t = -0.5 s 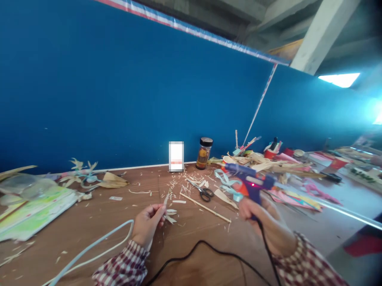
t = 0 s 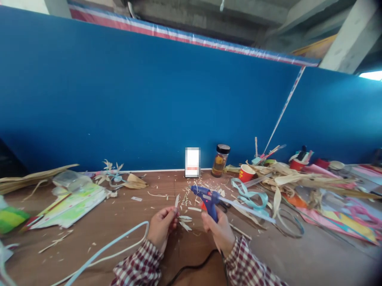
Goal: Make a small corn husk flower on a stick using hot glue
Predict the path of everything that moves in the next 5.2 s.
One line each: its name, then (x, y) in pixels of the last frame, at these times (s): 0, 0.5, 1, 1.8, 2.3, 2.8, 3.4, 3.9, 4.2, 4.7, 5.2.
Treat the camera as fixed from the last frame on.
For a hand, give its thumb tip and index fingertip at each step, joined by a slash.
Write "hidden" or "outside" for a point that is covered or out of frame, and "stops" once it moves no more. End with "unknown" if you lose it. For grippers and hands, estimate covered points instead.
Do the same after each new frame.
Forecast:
blue hot glue gun: (208, 199) (207, 203) (208, 203) (210, 199) (208, 201) (202, 211) (200, 212) stops
right hand: (204, 213)/(201, 206) (207, 217)/(201, 215) (208, 217)/(202, 214) (208, 215)/(203, 212) (209, 217)/(202, 213) (208, 221)/(198, 223) (206, 221)/(197, 224) stops

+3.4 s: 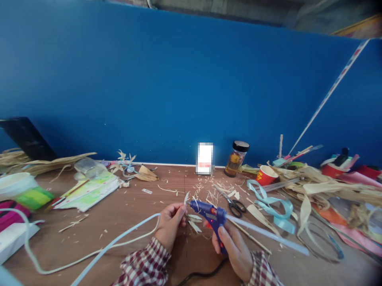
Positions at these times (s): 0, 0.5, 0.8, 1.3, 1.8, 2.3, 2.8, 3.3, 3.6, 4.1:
right hand: (219, 226)/(207, 226) (218, 227)/(209, 228) (219, 227)/(209, 228) (219, 227)/(209, 226) (218, 227)/(209, 228) (217, 228)/(209, 231) (218, 228)/(210, 233) (217, 228)/(208, 228) (218, 227)/(209, 226) (219, 230)/(214, 244)

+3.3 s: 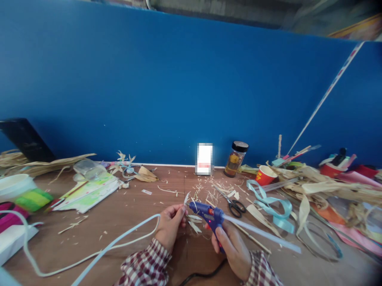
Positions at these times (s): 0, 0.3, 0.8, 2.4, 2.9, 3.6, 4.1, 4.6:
blue hot glue gun: (211, 216) (212, 215) (213, 217) (294, 235) stops
stick with corn husk flower bud: (186, 199) (187, 199) (184, 198) (183, 197) (177, 195) (181, 197) stops
left hand: (186, 207)/(187, 208) (187, 207)/(188, 208) (185, 205)/(185, 207) (185, 206)/(183, 205) stops
right hand: (218, 228)/(209, 228) (218, 227)/(209, 227) (219, 230)/(214, 244) unknown

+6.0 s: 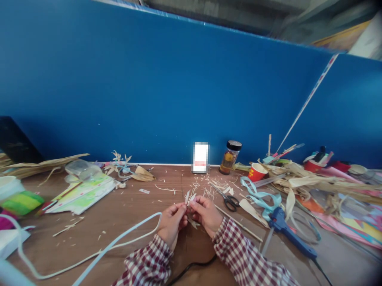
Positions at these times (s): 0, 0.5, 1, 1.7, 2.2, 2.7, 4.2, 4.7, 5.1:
right hand: (191, 202)/(193, 204) (191, 200)/(193, 203) (191, 200)/(192, 204) (190, 201)/(192, 204) (189, 202)/(190, 205) (189, 201)/(191, 205) (193, 198)/(194, 196) stops

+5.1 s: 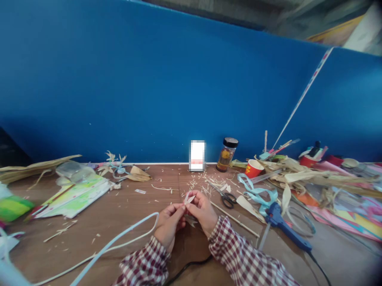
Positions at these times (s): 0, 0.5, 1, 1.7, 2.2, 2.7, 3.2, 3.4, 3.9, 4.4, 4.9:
right hand: (186, 204)/(188, 196) (187, 204)/(188, 196) (189, 198)/(189, 199) (190, 198)/(189, 201) (190, 198)/(190, 201) (189, 198)/(190, 198) (188, 201)/(188, 198) (187, 202)/(188, 199) (193, 204)/(193, 199) (193, 196)/(190, 200) (192, 198)/(191, 196)

